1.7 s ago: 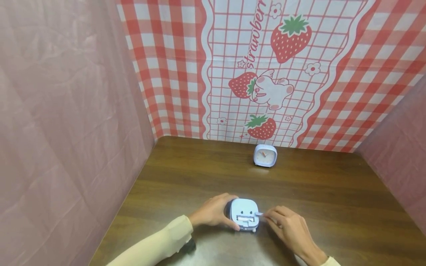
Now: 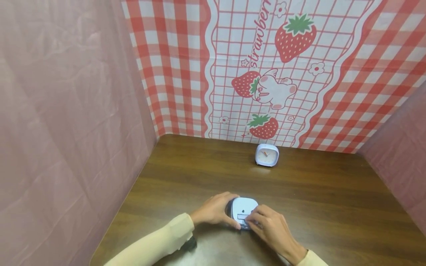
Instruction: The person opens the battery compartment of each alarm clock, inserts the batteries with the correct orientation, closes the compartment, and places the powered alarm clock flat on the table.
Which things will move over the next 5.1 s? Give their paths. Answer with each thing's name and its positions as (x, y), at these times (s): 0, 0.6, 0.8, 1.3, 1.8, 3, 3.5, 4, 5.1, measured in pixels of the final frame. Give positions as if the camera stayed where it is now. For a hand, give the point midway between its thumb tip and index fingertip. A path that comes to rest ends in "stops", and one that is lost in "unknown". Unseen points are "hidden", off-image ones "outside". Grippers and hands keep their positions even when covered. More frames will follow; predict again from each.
right hand: (251, 221) (251, 221) (250, 221) (250, 221) (250, 220) (249, 216) (253, 216) (249, 222) (261, 209)

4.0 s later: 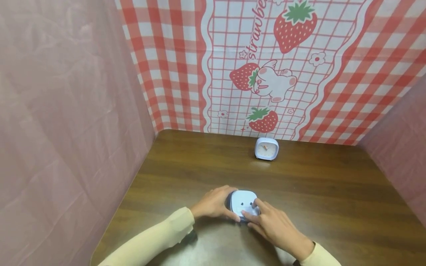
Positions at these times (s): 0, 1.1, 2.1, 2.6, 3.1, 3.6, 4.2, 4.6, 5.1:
left hand: (243, 203) (245, 201) (245, 196) (243, 193) (240, 195) (238, 196) (240, 204) (242, 207) (237, 198)
right hand: (249, 218) (261, 203) (257, 202) (257, 200) (257, 205) (253, 205) (251, 196) (249, 194) (255, 197)

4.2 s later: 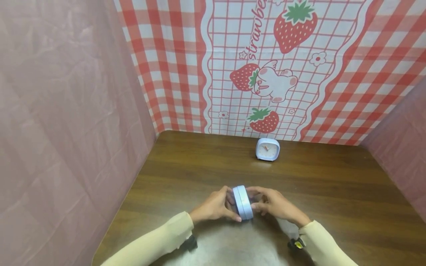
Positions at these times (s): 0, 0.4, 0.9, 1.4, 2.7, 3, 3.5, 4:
pale blue alarm clock: (242, 202) (242, 202) (245, 200) (246, 198) (240, 166) (239, 153) (237, 147) hidden
left hand: (241, 205) (243, 208) (238, 199) (237, 196) (234, 163) (233, 152) (231, 144) unknown
right hand: (252, 197) (250, 195) (256, 197) (257, 199) (253, 165) (252, 153) (249, 146) unknown

